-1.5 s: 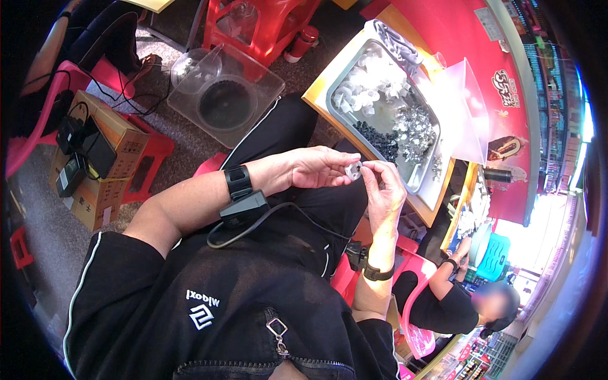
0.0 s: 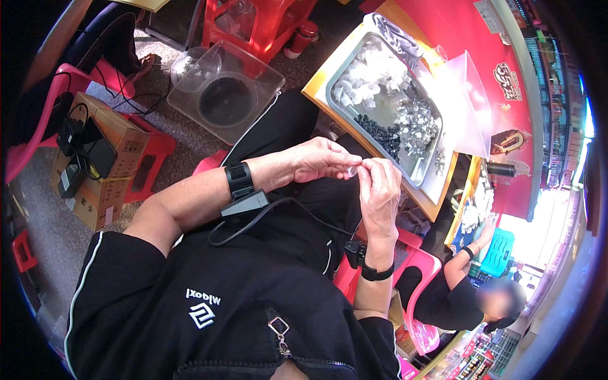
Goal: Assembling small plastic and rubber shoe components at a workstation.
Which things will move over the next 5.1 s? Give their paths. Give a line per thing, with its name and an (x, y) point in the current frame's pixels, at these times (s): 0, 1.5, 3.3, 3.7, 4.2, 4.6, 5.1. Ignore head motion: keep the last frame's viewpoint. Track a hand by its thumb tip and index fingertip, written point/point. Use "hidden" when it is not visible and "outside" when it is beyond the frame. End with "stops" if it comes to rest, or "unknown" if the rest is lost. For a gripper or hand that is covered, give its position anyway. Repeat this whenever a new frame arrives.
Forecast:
round white plastic housing: (352, 171) (346, 182) (376, 125) (350, 148) (347, 148) (341, 155) (346, 153)
left hand: (353, 156)/(354, 164) (352, 167)/(350, 178) (342, 131)/(349, 133) (346, 140)/(348, 139) (342, 136)/(346, 137) (342, 142)/(343, 146) (341, 141)/(348, 144)
right hand: (361, 167)/(364, 163) (354, 179)/(358, 171) (375, 133)/(379, 124) (354, 156)/(354, 150) (380, 150)/(378, 147) (395, 138)/(396, 134) (406, 149)/(404, 143)

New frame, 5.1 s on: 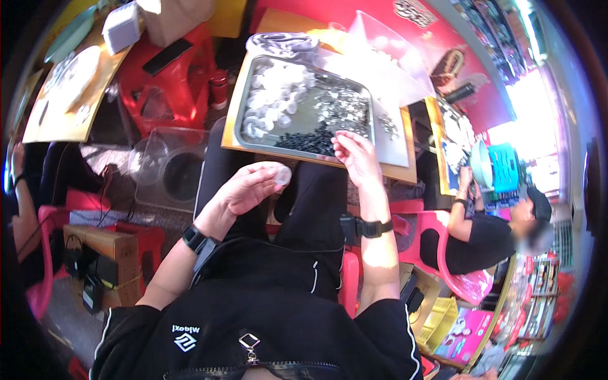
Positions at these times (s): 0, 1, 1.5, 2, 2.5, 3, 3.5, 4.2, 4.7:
small black insert: hidden hidden hidden hidden hidden hidden hidden (329, 124) (334, 139)
small metal clip: (334, 136) (291, 167) (286, 166) (285, 175) (288, 175) (291, 175) (286, 172) stops
right hand: (340, 138)/(336, 134) (295, 169)/(294, 164) (290, 171)/(292, 164) (289, 184)/(289, 175) (291, 189)/(285, 175) (306, 157)/(304, 153) (315, 135)/(315, 131) (334, 125)/(326, 124) (342, 140)/(334, 134)

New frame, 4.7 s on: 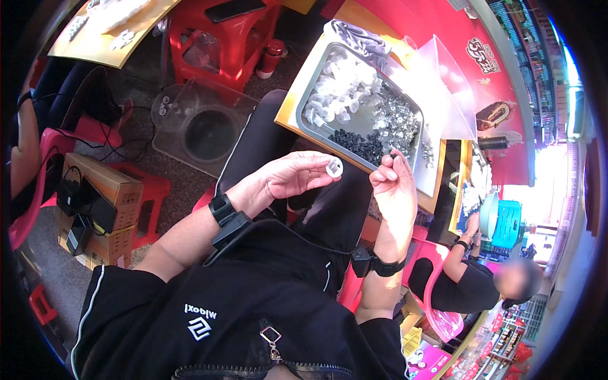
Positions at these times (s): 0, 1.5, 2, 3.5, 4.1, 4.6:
round white plastic housing: (334, 168) (326, 173) (321, 178) (322, 187) (342, 173) (468, 96)
left hand: (323, 157)/(334, 159) (325, 156)/(327, 164) (326, 158)/(325, 169) (331, 170)/(323, 182) (333, 173)/(342, 153) (328, 163)/(336, 166)
right hand: (399, 159)/(394, 151) (336, 170)/(338, 166) (331, 176)/(334, 172) (330, 184)/(334, 178) (347, 181)/(351, 179) (461, 109)/(457, 109)

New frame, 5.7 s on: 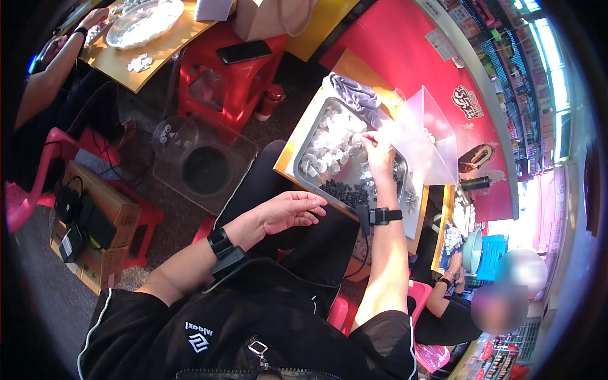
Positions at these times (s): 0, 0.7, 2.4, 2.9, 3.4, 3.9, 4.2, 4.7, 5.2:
round white plastic housing: (366, 138) (329, 204) (322, 206) (321, 202) (308, 207) (306, 207) (311, 207) stops
left hand: (317, 200)/(322, 203) (320, 203)/(327, 187) (315, 194)/(322, 199) (314, 191)/(320, 195) (304, 195)/(311, 198) (303, 193)/(310, 199) (307, 195)/(314, 201) stops
right hand: (361, 140)/(364, 135) (335, 206)/(333, 205) (378, 198)/(380, 196) (382, 197)/(383, 189) (376, 194)/(380, 190) (381, 196)/(383, 190) stops

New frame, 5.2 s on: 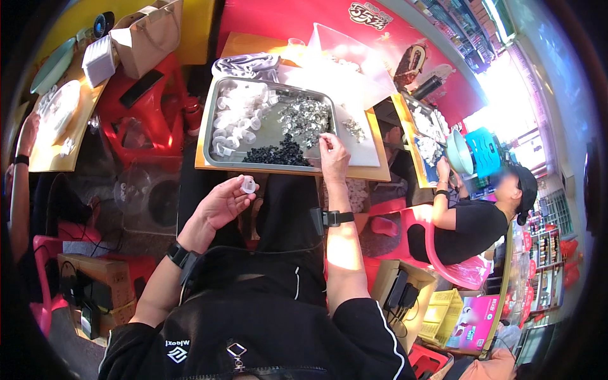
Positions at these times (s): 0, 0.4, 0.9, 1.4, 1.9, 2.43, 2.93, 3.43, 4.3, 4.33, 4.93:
small black insert: hidden hidden hidden hidden hidden hidden hidden hidden (306, 159) (303, 160) (279, 176)
small metal clip: hidden (321, 137) (283, 169) (256, 184) hidden hidden hidden (258, 191) stops
left hand: (239, 176)/(249, 178) (239, 176)/(249, 178) (241, 174)/(255, 174) (243, 177)/(256, 177) (246, 179)/(256, 179) (249, 176)/(260, 186) (251, 180)/(261, 186) stops
right hand: (321, 138)/(323, 134) (321, 138)/(322, 137) (287, 169)/(286, 164) (262, 188)/(260, 181) (259, 199)/(257, 192) (259, 201)/(256, 189) (258, 204)/(256, 195) (317, 148)/(317, 144) (311, 157)/(306, 154) (309, 158)/(303, 156) (284, 174)/(278, 170)

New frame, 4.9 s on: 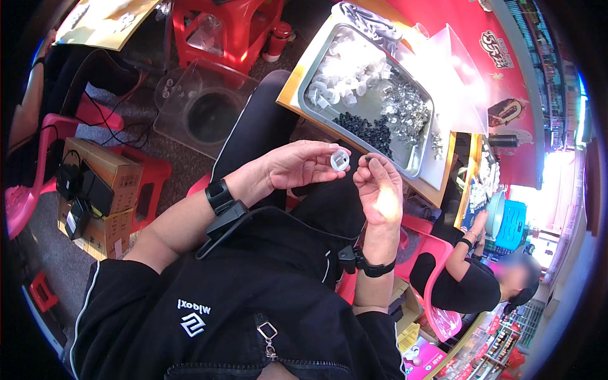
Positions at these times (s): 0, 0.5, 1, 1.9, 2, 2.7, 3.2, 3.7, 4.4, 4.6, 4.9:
round white plastic housing: (340, 160) (340, 162) (339, 167) (372, 153) (378, 158) (375, 163) (375, 161) (379, 164) (376, 163) stops
small black insert: (368, 160) (360, 163) (363, 169) (409, 160) (415, 161) (402, 162) (404, 159) (408, 161) (386, 157) hidden hidden
small metal clip: (340, 160) (340, 162) (339, 167) (373, 153) (378, 158) (375, 163) (375, 161) (379, 164) hidden hidden hidden
left hand: (332, 143)/(344, 154) (331, 144)/(344, 154) (332, 147)/(345, 159) (371, 133)/(375, 146) (376, 137)/(380, 152) (372, 144)/(380, 158) (371, 143)/(380, 156) (376, 146)/(383, 158) (370, 143)/(376, 158) (369, 143)/(376, 159) (373, 147)/(374, 161)
right hand: (375, 161)/(369, 153) (366, 164)/(363, 157) (369, 170)/(366, 161) (412, 162)/(410, 156) (418, 165)/(415, 157) (405, 167)/(406, 156) (407, 163)/(405, 153) (411, 165)/(408, 157) (389, 165)/(396, 160) stops

